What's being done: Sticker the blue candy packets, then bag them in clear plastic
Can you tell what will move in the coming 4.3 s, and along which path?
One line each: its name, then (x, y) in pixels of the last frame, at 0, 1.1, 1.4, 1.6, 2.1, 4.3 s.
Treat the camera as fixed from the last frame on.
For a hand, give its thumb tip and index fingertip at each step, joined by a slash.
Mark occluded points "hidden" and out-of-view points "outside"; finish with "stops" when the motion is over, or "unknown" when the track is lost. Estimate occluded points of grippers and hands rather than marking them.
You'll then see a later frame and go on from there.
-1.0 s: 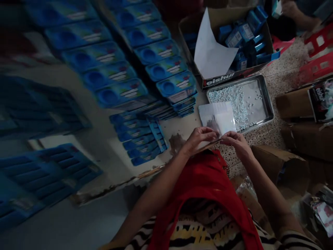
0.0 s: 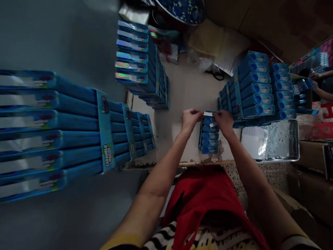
left hand: (204, 112)/(202, 113) (206, 115)/(203, 116) (202, 115)/(198, 116) (200, 118)/(199, 121) (207, 128)/(203, 131) (245, 161)/(243, 162)

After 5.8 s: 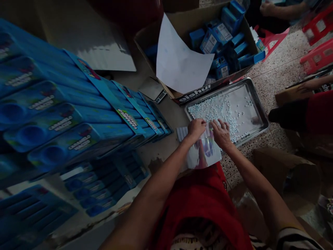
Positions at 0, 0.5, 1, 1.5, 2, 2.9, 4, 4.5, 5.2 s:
holographic sticker strip: hidden hidden hidden hidden (206, 164) (82, 197) (73, 185) (77, 183) (77, 183)
holographic sticker strip: hidden hidden hidden hidden (207, 173) (113, 203) (106, 190) (109, 179) (67, 218)
left hand: (205, 124)/(206, 125) (204, 126)/(205, 126) (204, 127)/(205, 126) (205, 122)/(205, 121) (199, 148)/(207, 149) (77, 194)/(84, 193) (62, 186)/(76, 182) (97, 170)/(100, 170) (51, 231)/(77, 217)
right hand: (214, 129)/(210, 122) (214, 133)/(209, 127) (212, 132)/(209, 130) (214, 136)/(215, 139) (210, 168)/(215, 168) (101, 184)/(114, 183) (97, 171)/(106, 171) (103, 166)/(115, 164) (64, 183)/(95, 180)

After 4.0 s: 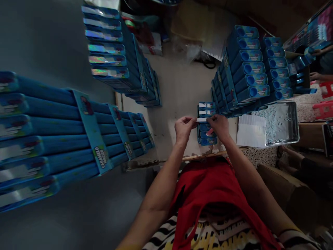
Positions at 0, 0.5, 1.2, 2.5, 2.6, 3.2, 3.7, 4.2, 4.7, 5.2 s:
holographic sticker sheet: (251, 131) (251, 131) (251, 131) (251, 131) (251, 131) (251, 131) (244, 131) (245, 135) (259, 135) (263, 138)
holographic sticker strip: (210, 132) (210, 127) (215, 133) (203, 127) stops
left hand: (198, 118)/(194, 120) (200, 119)/(194, 121) (214, 134)/(207, 137) (198, 127)/(194, 130) (198, 127)/(194, 130) (195, 130)/(189, 130) (232, 144)/(226, 141) (239, 127)/(233, 121) (254, 131)/(250, 127) (257, 128)/(256, 127)
right hand: (208, 118)/(209, 121) (208, 118)/(213, 120) (218, 114)/(220, 121) (210, 125)/(212, 120) (209, 126)/(212, 120) (208, 127)/(211, 120) (261, 131)/(264, 129) unknown

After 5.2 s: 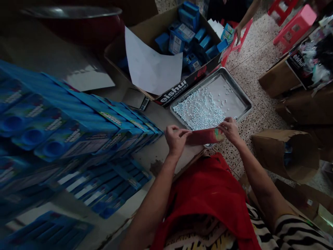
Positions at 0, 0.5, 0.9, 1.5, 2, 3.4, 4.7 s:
holographic sticker sheet: (204, 136) (199, 139) (199, 137) (203, 137) (196, 134) (192, 129) (192, 129)
holographic sticker strip: hidden hidden hidden hidden hidden (176, 148) (100, 206)
left hand: (190, 131)/(187, 131) (191, 130)/(190, 128) (187, 129)/(185, 130) (183, 130)/(183, 130) (182, 126)/(185, 130) (165, 137)/(175, 137) (92, 210)/(100, 207)
right hand: (218, 126)/(219, 127) (195, 130)/(195, 132) (202, 127)/(203, 128) (214, 122)/(216, 122) (198, 118)/(197, 114) (180, 147)/(188, 148) (107, 195)/(121, 190)

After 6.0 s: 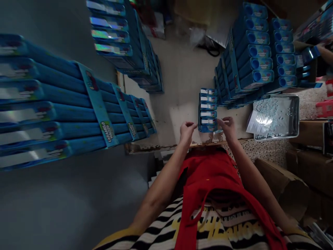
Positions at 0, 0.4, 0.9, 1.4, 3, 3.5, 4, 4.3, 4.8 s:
holographic sticker sheet: (261, 122) (261, 122) (261, 122) (261, 122) (261, 122) (261, 122) (261, 122) (254, 124) (252, 125)
six-pack of blue candy packets: (208, 110) (208, 110) (208, 110) (208, 110) (188, 73) outside hidden hidden hidden
holographic sticker strip: (207, 91) (207, 91) (207, 91) (207, 91) (178, 20) hidden hidden hidden hidden
holographic sticker strip: (207, 99) (207, 99) (207, 99) (207, 99) (179, 39) hidden hidden hidden hidden
holographic sticker strip: (206, 106) (206, 106) (206, 106) (206, 106) (179, 57) hidden hidden hidden hidden
holographic sticker strip: (206, 114) (206, 114) (206, 114) (206, 114) (180, 74) hidden hidden hidden hidden
holographic sticker strip: (207, 122) (207, 122) (207, 122) (207, 122) (184, 90) hidden hidden hidden hidden
holographic sticker strip: hidden (214, 132) (206, 134) (203, 129) (186, 104) hidden hidden hidden hidden
left hand: (198, 122)/(192, 123) (210, 133)/(209, 135) (200, 134)/(198, 138) (198, 129)/(196, 131) (173, 75)/(177, 74) unknown
right hand: (216, 117)/(222, 120) (216, 118)/(220, 121) (211, 131)/(219, 126) (209, 126)/(217, 122) (190, 70)/(185, 64) outside (258, 129)/(255, 128) (258, 117)/(256, 114) (247, 120)/(244, 114)

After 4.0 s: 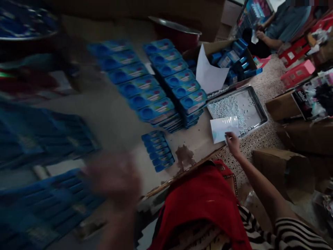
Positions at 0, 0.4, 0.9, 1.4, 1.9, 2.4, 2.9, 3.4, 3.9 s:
holographic sticker strip: hidden hidden hidden hidden (197, 146) (149, 144) (147, 135) (150, 134) (147, 135)
holographic sticker strip: hidden hidden hidden hidden hidden (167, 152) (162, 143) (164, 140) hidden
left hand: (183, 139)/(181, 136) (215, 122)/(211, 121) (210, 120)/(210, 125) unknown
right hand: (225, 135)/(223, 135) (224, 121)/(221, 119) (214, 128)/(210, 124) (218, 135)/(218, 137) (199, 145)/(203, 146) (158, 138)/(162, 140) (155, 130)/(159, 131) (157, 131)/(164, 128) (155, 128)/(162, 130)

